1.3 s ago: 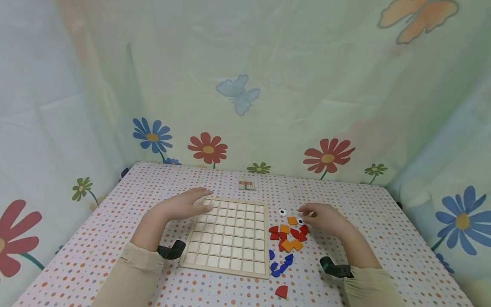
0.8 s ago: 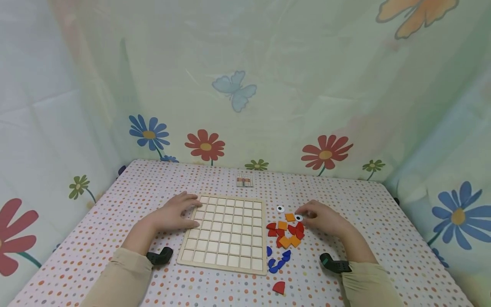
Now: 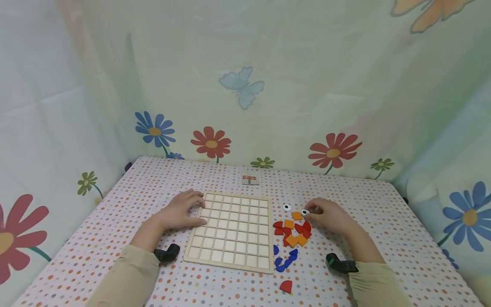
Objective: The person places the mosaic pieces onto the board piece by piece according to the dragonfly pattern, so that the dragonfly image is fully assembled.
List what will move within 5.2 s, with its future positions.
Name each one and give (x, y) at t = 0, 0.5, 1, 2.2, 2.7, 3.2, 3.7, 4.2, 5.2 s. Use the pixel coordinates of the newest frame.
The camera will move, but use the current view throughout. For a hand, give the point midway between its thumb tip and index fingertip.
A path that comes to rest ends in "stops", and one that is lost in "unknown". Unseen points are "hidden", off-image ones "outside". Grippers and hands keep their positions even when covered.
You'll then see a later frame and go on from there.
white eye tile: (305, 212) (274, 198) (236, 199) (225, 206) stops
white eye tile: (287, 206) (287, 206) (287, 206) (287, 206) (287, 206) (286, 207) (286, 206) (286, 206) (266, 197)
right hand: (314, 214) (285, 200) (247, 201) (239, 205) (284, 197) (299, 207) (297, 208) (298, 207) (277, 199)

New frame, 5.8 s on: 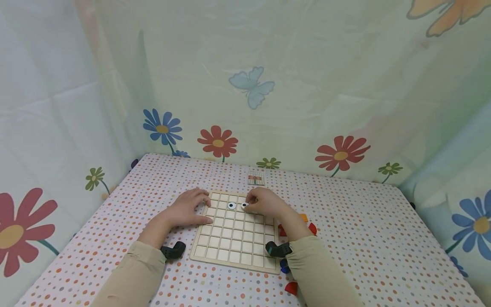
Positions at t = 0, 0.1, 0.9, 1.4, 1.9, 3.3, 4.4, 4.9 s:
red quarter-circle tile: (312, 228) (312, 228) (312, 228) (312, 228) (312, 228) (312, 223) (312, 220) (281, 208)
right hand: (256, 206) (255, 207) (252, 208) (275, 202) (311, 211) (321, 224) (323, 221) (294, 210)

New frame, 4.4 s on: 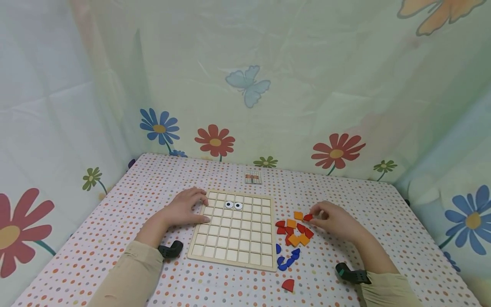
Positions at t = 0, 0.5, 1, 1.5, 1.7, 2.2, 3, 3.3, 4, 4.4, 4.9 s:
red quarter-circle tile: (308, 217) (278, 206) (242, 206) (228, 214) stops
right hand: (320, 218) (291, 208) (254, 208) (240, 213) (239, 213) (240, 213) (258, 207) (286, 207) (319, 228) stops

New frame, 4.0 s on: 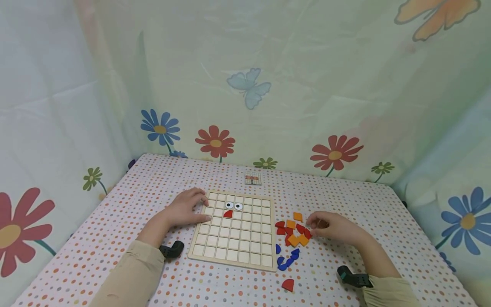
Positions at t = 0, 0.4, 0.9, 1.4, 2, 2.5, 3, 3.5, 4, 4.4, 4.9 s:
red quarter-circle tile: (308, 234) (307, 233) (309, 231) (311, 230) (311, 229) (307, 220) (274, 205) (251, 208) (238, 212) stops
right hand: (318, 228) (317, 232) (320, 231) (318, 230) (319, 230) (315, 222) (284, 208) (260, 209) (247, 213) stops

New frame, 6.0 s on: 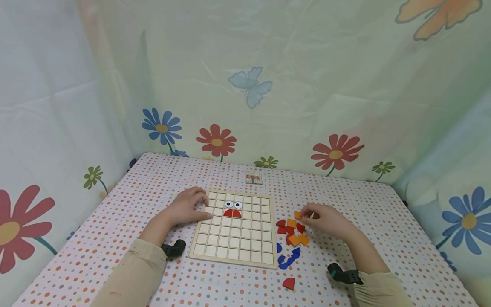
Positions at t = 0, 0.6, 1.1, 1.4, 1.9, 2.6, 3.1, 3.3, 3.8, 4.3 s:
red quarter-circle tile: (301, 228) (300, 227) (300, 226) (300, 225) (295, 220) (247, 215) (230, 219) stops
right hand: (310, 219) (309, 227) (312, 226) (313, 226) (307, 222) (259, 216) (242, 220) stops

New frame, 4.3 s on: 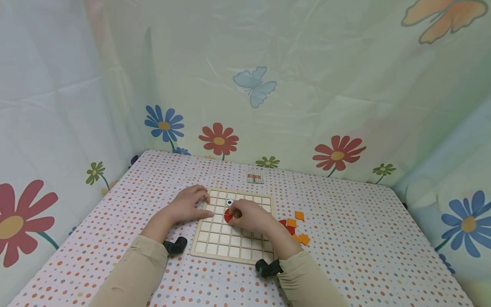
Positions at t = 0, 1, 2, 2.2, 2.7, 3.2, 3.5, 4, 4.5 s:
right hand: (240, 219) (300, 217) (303, 227) stops

